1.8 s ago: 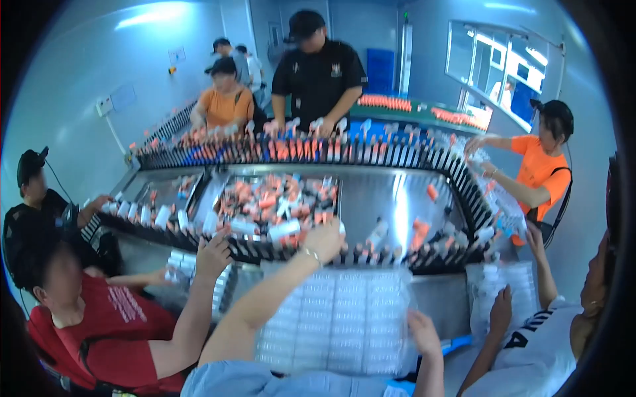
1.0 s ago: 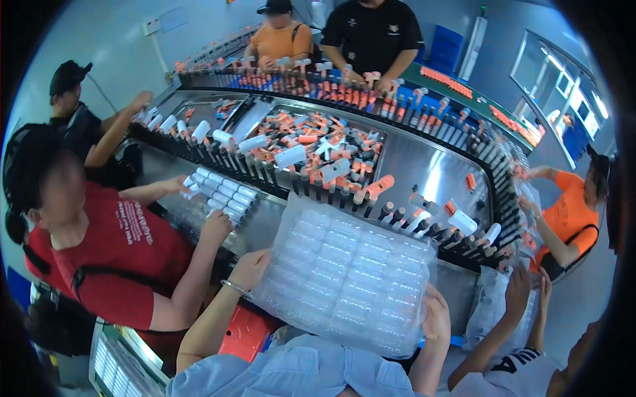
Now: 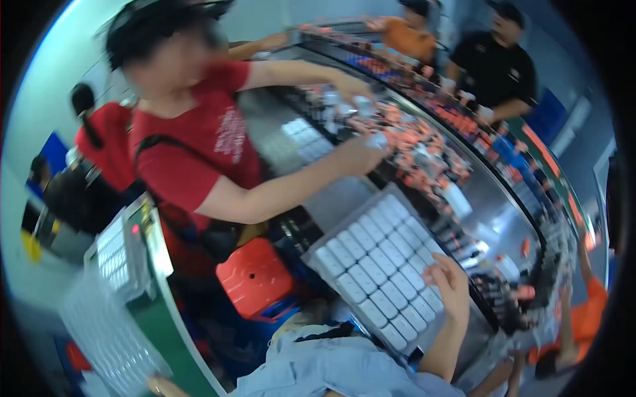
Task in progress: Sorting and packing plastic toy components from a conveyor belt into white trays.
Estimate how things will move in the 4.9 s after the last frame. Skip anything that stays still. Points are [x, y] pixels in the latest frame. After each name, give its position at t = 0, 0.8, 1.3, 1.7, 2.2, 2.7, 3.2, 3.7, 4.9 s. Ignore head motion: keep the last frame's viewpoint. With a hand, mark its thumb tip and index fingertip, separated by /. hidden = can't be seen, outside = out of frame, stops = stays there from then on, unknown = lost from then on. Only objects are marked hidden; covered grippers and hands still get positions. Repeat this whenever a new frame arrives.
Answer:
white plastic shell: hidden [452, 262] [448, 206] [431, 178] hidden hidden hidden hidden hidden
white plastic shell: hidden hidden hidden hidden [419, 230] [432, 228] [479, 232] [458, 205] hidden
white plastic shell: hidden hidden hidden hidden hidden [439, 278] [446, 272] [477, 223] hidden
left hand: [152, 371]/[155, 376] [419, 252]/[426, 248] [418, 250]/[419, 243] [417, 239]/[421, 230] [418, 227]/[424, 222] [435, 233]/[440, 225] [474, 239]/[485, 234] [457, 210]/[455, 198] [420, 231]/[418, 223]
right hand: [435, 269]/[432, 256] [448, 267]/[454, 263] [447, 212]/[453, 205] [427, 238]/[430, 232] [436, 269]/[442, 268] [440, 276]/[445, 272] [446, 278]/[455, 273] [475, 226]/[483, 224] [481, 271]/[486, 269]

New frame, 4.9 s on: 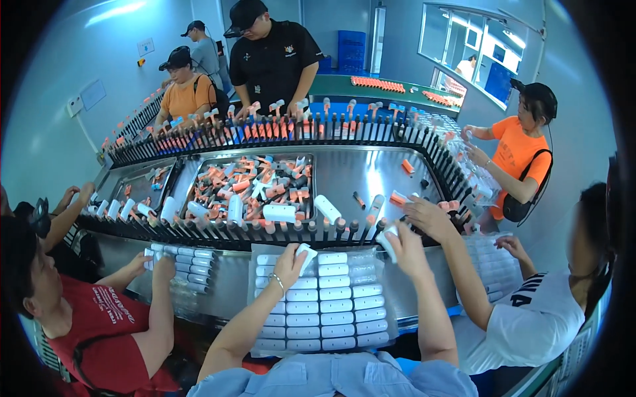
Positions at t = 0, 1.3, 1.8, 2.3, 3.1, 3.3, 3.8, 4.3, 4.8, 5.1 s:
white plastic shell: [305, 258] [369, 216] [341, 201] [283, 210] hidden hidden hidden hidden hidden hidden
white plastic shell: hidden [366, 291] [400, 260] [366, 203] [342, 208] [342, 208] [342, 208] hidden hidden hidden
white plastic shell: hidden hidden hidden hidden [333, 249] [331, 247] [361, 217] [316, 202] hidden hidden
white plastic shell: hidden hidden hidden hidden [362, 302] [363, 301] [373, 286] [410, 229] [301, 211] hidden
left hand: [306, 253]/[300, 247] [364, 230]/[372, 213] [347, 207]/[336, 201] [323, 254]/[321, 248] [332, 251]/[329, 240] [336, 248]/[329, 238] [364, 216]/[352, 215] [323, 209]/[309, 203] [304, 270]/[305, 261] [321, 283]/[318, 274]
right hand: [387, 236]/[390, 228] [364, 294]/[364, 285] [392, 264]/[397, 250] [368, 213]/[368, 197] [367, 303]/[367, 293] [370, 303]/[370, 295] [377, 287]/[380, 274] [407, 239]/[415, 222] [337, 217]/[342, 197] [343, 267]/[341, 258]

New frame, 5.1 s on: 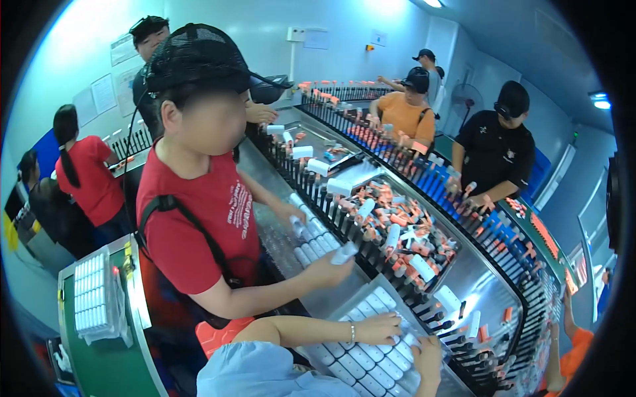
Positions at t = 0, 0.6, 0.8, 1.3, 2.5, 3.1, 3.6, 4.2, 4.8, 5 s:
white plastic shell: [396, 323] [402, 328] [400, 329] [408, 331] [467, 300] [427, 265] hidden hidden hidden hidden
white plastic shell: [410, 341] [455, 362] [478, 383] [485, 320] hidden hidden hidden hidden hidden hidden
white plastic shell: hidden hidden hidden hidden [457, 347] [443, 312] [451, 293] [451, 293] hidden hidden
white plastic shell: hidden hidden hidden hidden hidden [384, 335] [400, 327] [398, 330] [400, 330] [408, 331]
white plastic shell: hidden hidden hidden hidden hidden hidden [412, 351] [450, 363] [499, 347] [498, 342]
left hand: [391, 344]/[396, 336] [405, 333]/[417, 317] [405, 337]/[410, 322] [408, 335]/[411, 320] [469, 308]/[463, 299] [383, 336]/[388, 328] [401, 325]/[401, 317] [404, 333]/[404, 325] [404, 334]/[405, 323] [410, 336]/[410, 327]
right hand: [415, 349]/[420, 341] [460, 366]/[466, 361] [475, 381]/[480, 378] [475, 316]/[484, 320] [456, 355]/[464, 349] [437, 320]/[445, 312] [414, 354]/[420, 351] [450, 362]/[456, 361] [498, 353]/[505, 344] [494, 343]/[504, 336]

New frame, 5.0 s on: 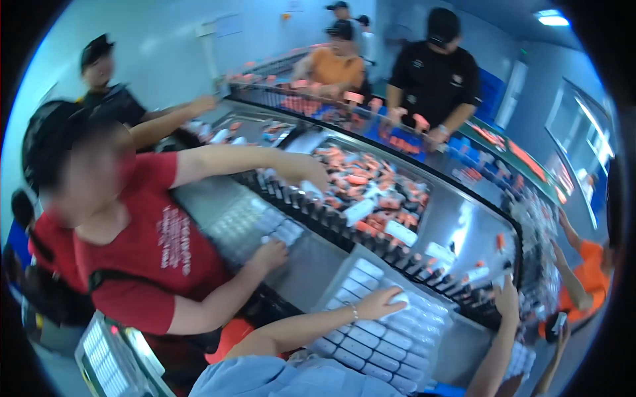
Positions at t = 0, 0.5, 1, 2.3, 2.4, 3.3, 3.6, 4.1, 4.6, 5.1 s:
white plastic shell: [399, 300] [404, 295] [404, 300] [408, 320] [412, 320] [411, 318] [408, 320] [409, 317] stops
white plastic shell: hidden hidden hidden hidden hidden hidden [410, 371] [439, 349] [525, 306] [497, 274]
left hand: [402, 306]/[400, 294] [409, 299]/[407, 289] [408, 306]/[405, 294] [414, 322]/[413, 309] stops
right hand: [495, 284]/[504, 273] [469, 274]/[479, 257] [421, 366]/[427, 358] [515, 326]/[526, 314] [516, 318]/[523, 304] [460, 300]/[473, 288] [410, 376]/[414, 369] [439, 354]/[446, 345] [521, 305]/[532, 303] [494, 277]/[501, 276]

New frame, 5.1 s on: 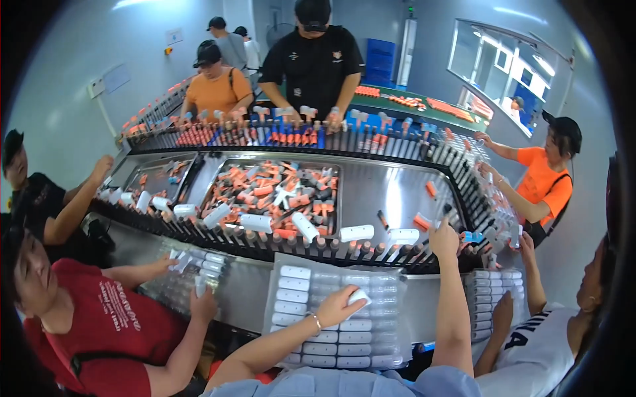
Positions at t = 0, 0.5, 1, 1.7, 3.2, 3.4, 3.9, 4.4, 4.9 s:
white plastic shell: [359, 299] [343, 285] [348, 291] [371, 235] hidden hidden hidden hidden hidden
white plastic shell: hidden hidden [352, 325] [369, 314] [399, 228] [388, 234] [381, 229] hidden hidden
white plastic shell: hidden hidden hidden hidden hidden hidden [336, 323] [339, 306] [340, 308]
white plastic shell: hidden hidden hidden hidden hidden hidden [352, 336] [384, 314] [397, 303]
left hand: [364, 303]/[359, 291] [341, 274]/[348, 284] [351, 281]/[352, 285] [368, 244]/[378, 228] [335, 341]/[335, 332] [335, 342]/[337, 331] [335, 328]/[333, 318] [344, 308]/[337, 295] [346, 313]/[339, 298]
right hand: [435, 229]/[443, 224] [365, 320]/[366, 312] [352, 329]/[354, 319] [375, 315]/[375, 306] [397, 231]/[408, 222] [382, 251]/[395, 229] [357, 339]/[361, 333] [382, 319]/[384, 303] [394, 309]/[402, 295]

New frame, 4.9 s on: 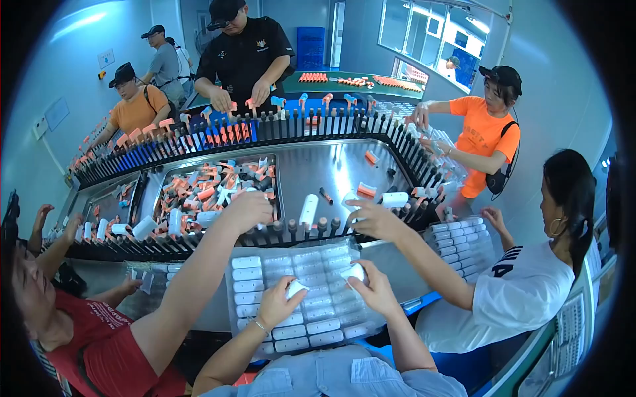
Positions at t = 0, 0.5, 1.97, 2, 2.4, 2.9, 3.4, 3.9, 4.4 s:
white plastic shell: [295, 290] [297, 288] [294, 258] [294, 253] [302, 197] [296, 210] [296, 210] hidden hidden
white plastic shell: [353, 274] [400, 199] hidden hidden hidden hidden hidden hidden hidden
white plastic shell: hidden hidden [317, 317] [317, 313] [318, 307] [333, 295] [388, 208] hidden hidden
white plastic shell: hidden hidden hidden hidden hidden hidden [297, 314] [289, 286] [293, 279]
left hand: [305, 293]/[294, 280] [308, 292]/[296, 278] [301, 263]/[295, 251] [304, 256]/[296, 241] [309, 203]/[298, 198] [274, 240]/[264, 222] [301, 321]/[296, 313] [292, 284]/[285, 275] [300, 282]/[290, 272]
right hand: [351, 280]/[357, 265] [396, 194]/[405, 191] [322, 321]/[319, 310] [323, 318]/[320, 306] [323, 302]/[320, 296] [328, 299]/[329, 288] [383, 206]/[390, 202] [324, 199]/[332, 179] [447, 192]/[443, 184]

